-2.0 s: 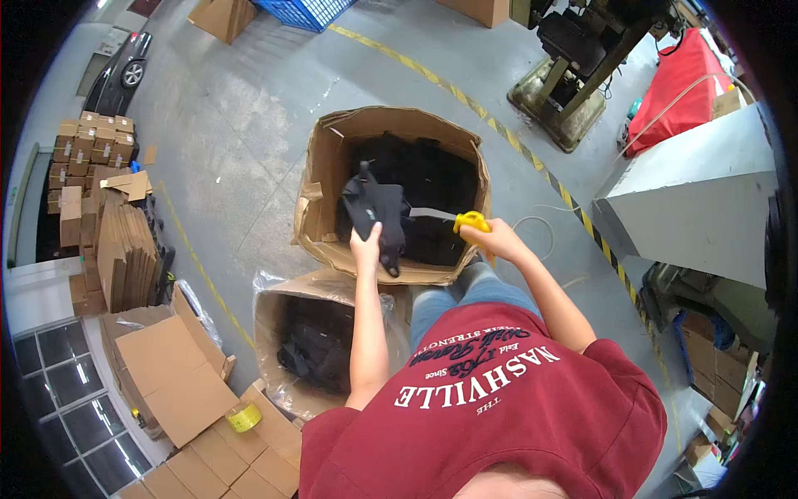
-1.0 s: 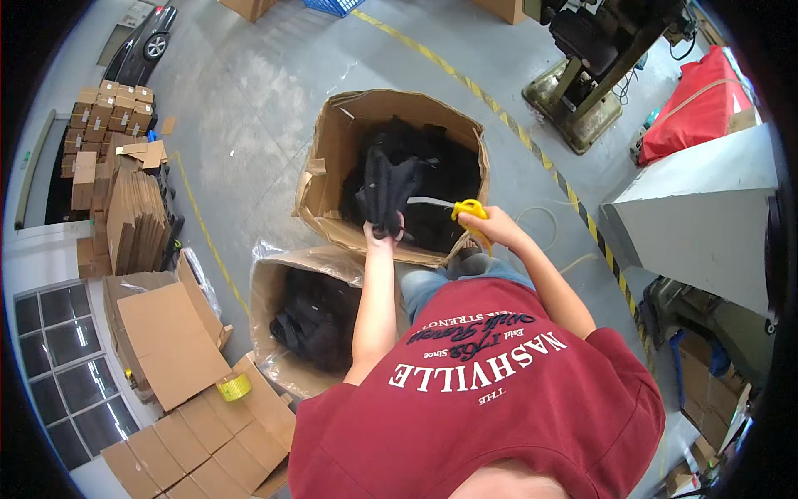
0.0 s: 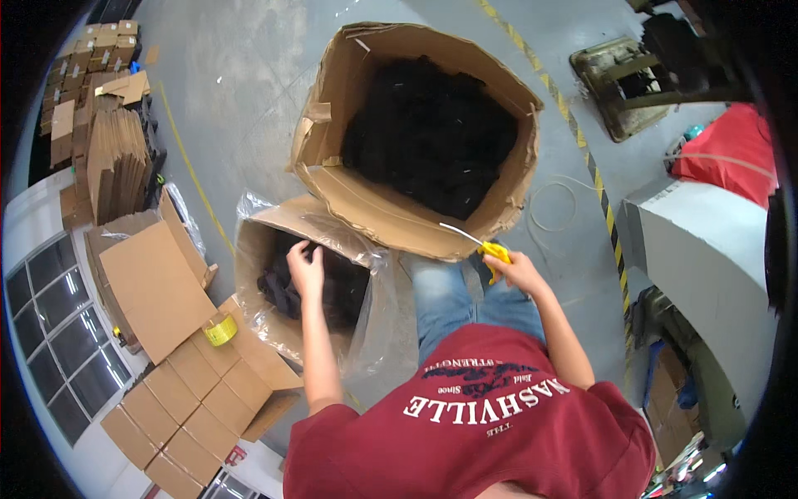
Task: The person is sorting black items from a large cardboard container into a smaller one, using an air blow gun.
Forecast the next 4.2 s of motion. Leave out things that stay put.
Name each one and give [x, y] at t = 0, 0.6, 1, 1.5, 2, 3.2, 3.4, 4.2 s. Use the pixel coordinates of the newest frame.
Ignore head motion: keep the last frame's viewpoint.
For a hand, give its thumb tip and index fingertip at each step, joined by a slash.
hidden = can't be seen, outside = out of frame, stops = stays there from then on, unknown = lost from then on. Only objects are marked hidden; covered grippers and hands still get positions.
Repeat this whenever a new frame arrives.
yellow air blow gun: [494, 252] [481, 261] [485, 260] [512, 214] [525, 224] [548, 247] [533, 224] [509, 219]
black fabric bundle: hidden [367, 139] [378, 136] [393, 158] [412, 192] [390, 204] [398, 208] [369, 219]
left hand: [320, 251]/[305, 246] [377, 156]/[364, 139] [389, 148]/[377, 146] [408, 189]/[387, 170] [393, 202]/[414, 198] [368, 195]/[378, 178] [367, 213]/[379, 193] [349, 219]/[351, 209]
right hand: [487, 258]/[493, 267] [473, 263]/[471, 268] [477, 262]/[480, 269] [505, 224]/[518, 237] [518, 242]/[523, 235] [542, 259]/[540, 258] [527, 244]/[531, 233] [499, 242]/[504, 231]

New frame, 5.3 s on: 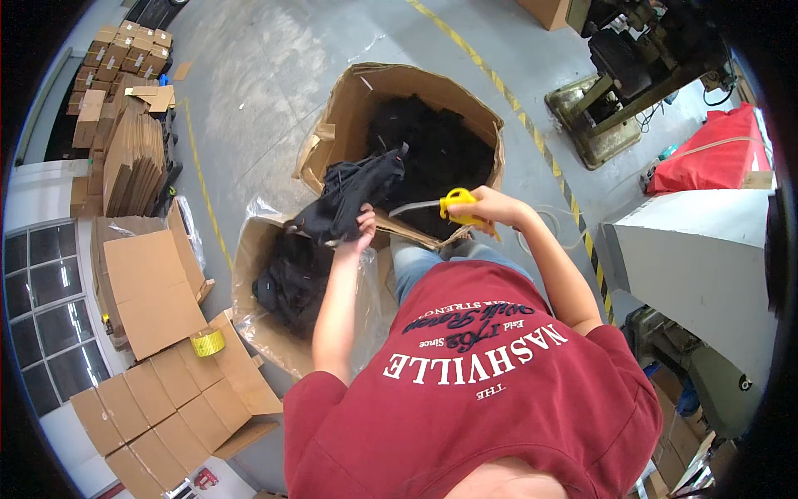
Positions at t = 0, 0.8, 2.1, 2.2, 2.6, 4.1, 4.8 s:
yellow air blow gun: [458, 201] [464, 245] [488, 176] [465, 201] [459, 193] [455, 253] [471, 249]
black fabric bundle: hidden hidden [400, 157] [385, 165] [371, 180] hidden hidden
left hand: [346, 204]/[356, 200] [384, 202]/[383, 203] [392, 155]/[381, 151] [366, 161]/[358, 163] [346, 170]/[361, 167] [423, 179]/[418, 186] [427, 160]/[416, 158]
right hand: [452, 198]/[462, 207] [455, 246]/[462, 256] [476, 181]/[480, 195] [459, 201]/[469, 212] [451, 204]/[465, 211] [445, 253]/[448, 257] [461, 246]/[462, 250]

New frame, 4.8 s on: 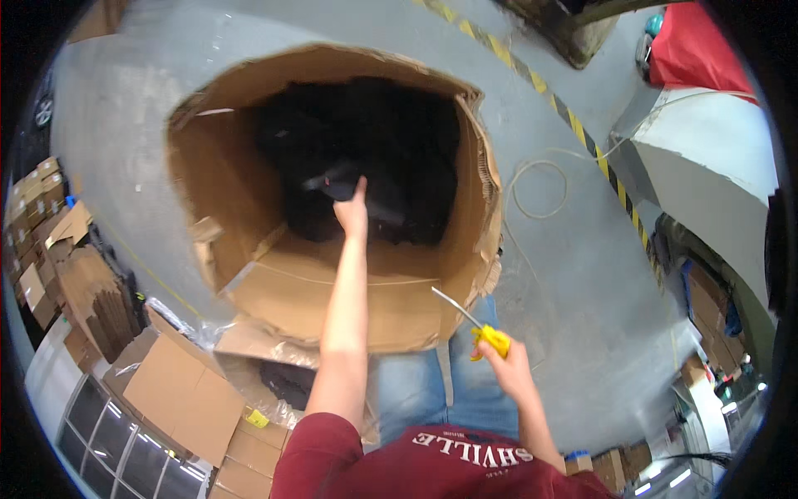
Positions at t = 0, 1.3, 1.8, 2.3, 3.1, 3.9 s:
yellow air blow gun: [493, 338] [547, 347] [519, 400] [497, 376] [484, 366] [469, 315]
black fabric bundle: [352, 190] [343, 326] [300, 364] [332, 310] [266, 375] [281, 414]
left hand: [364, 178]/[346, 175] [248, 332]/[274, 294] [265, 345]/[284, 342] [277, 291]/[279, 272] [242, 348]/[256, 348] [253, 405]/[236, 419]
right hand: [478, 344]/[479, 341] [530, 385]/[536, 338] [501, 438]/[502, 394] [485, 406]/[507, 363] [465, 408]/[478, 371] [458, 335]/[469, 333]

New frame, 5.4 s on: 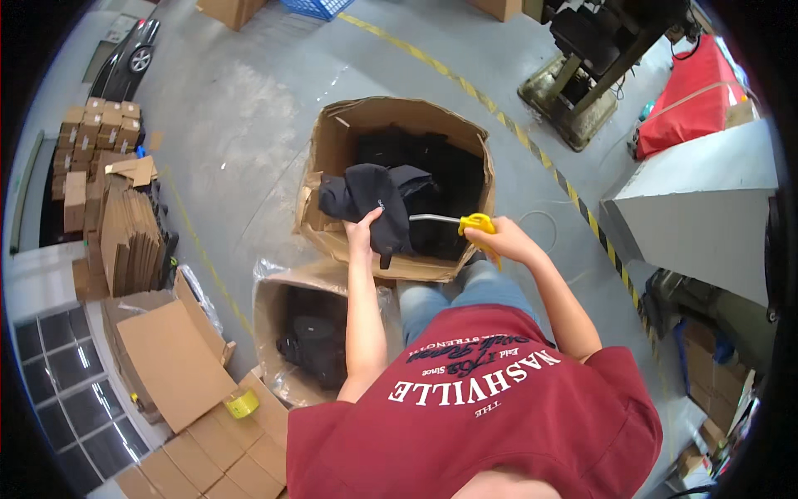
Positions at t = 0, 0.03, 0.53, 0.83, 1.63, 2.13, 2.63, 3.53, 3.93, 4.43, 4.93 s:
yellow air blow gun: [475, 223] [478, 219] [457, 235] [478, 212] [455, 212] [458, 221] [461, 259] [462, 275] [481, 234] [474, 209] [458, 239]
black fabric bundle: [374, 202] [376, 202] [380, 218] [370, 225] [331, 255] [320, 263] hidden hidden hidden hidden hidden
black fabric bundle: hidden hidden hidden hidden hidden hidden hidden [418, 181] [402, 191] [387, 222] [396, 259]
left hand: [379, 208]/[370, 196] [377, 211]/[368, 198] [346, 210]/[360, 206] [327, 227]/[349, 208] [336, 243]/[348, 238] [314, 253]/[313, 266] [381, 220]/[377, 219] [430, 188]/[411, 181] [398, 194]/[375, 180] [349, 218]/[363, 211] [388, 247]/[387, 240]
right hand: [474, 222]/[484, 234] [470, 226]/[481, 236] [452, 239]/[464, 242] [468, 219]/[479, 232] [445, 221]/[459, 228] [449, 231]/[459, 238] [454, 259]/[456, 270] [453, 275]/[454, 276] [475, 234]/[475, 241] [462, 223]/[471, 230] [451, 241]/[464, 253]

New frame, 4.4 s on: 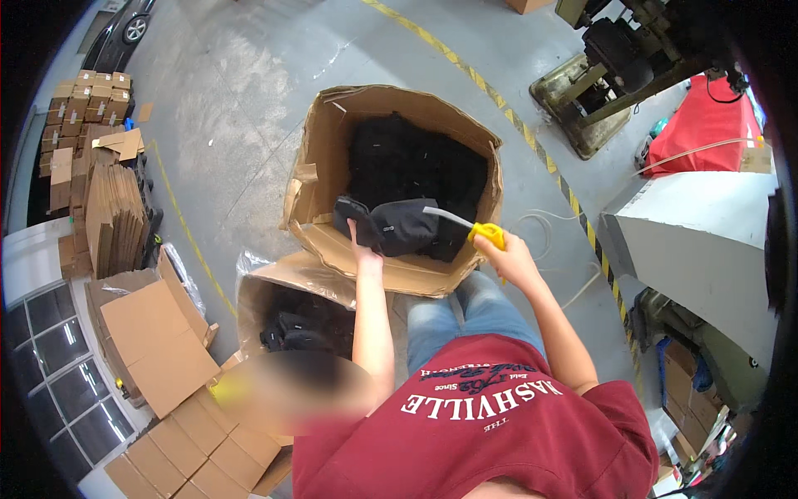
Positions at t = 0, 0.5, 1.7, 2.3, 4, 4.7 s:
yellow air blow gun: [487, 233] [466, 262] [474, 270] [485, 232] [467, 267] [496, 263]
black fabric bundle: [388, 226] [394, 268] hidden hidden hidden hidden
black fabric bundle: hidden hidden [398, 157] [409, 194] hidden hidden
left hand: [346, 218]/[363, 210] [387, 256]/[386, 246] [396, 143]/[399, 152] [410, 200]/[398, 191] [446, 215]/[426, 221] [433, 209]/[423, 204]
right hand: [473, 249]/[480, 253] [459, 266]/[469, 277] [467, 268]/[463, 273] [478, 230]/[480, 236] [460, 263]/[460, 263] [485, 262]/[487, 270]

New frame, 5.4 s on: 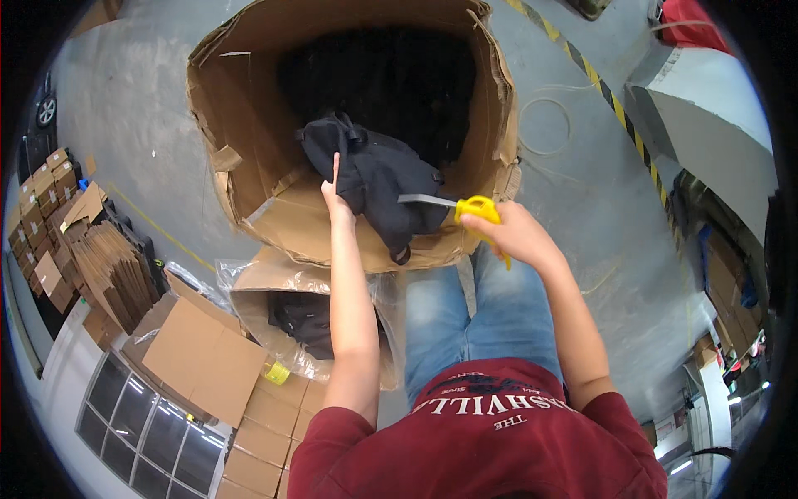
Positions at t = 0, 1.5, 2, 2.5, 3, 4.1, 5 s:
yellow air blow gun: [476, 210] [480, 216] [465, 195] [454, 197] [456, 197] [471, 208] [467, 199]
black fabric bundle: [373, 181] [336, 219] [332, 216] [349, 228] [365, 227] hidden hidden
left hand: [334, 156]/[348, 161] [318, 202]/[337, 204] [325, 201]/[338, 206] [345, 189]/[353, 184] [335, 193]/[347, 187] [368, 137]/[385, 147] [375, 112]/[364, 104]
right hand: [466, 218]/[484, 235] [476, 206]/[483, 225] [455, 204]/[463, 217] [442, 209]/[454, 217] [446, 205]/[457, 219] [470, 206]/[453, 226] [460, 198]/[454, 211]

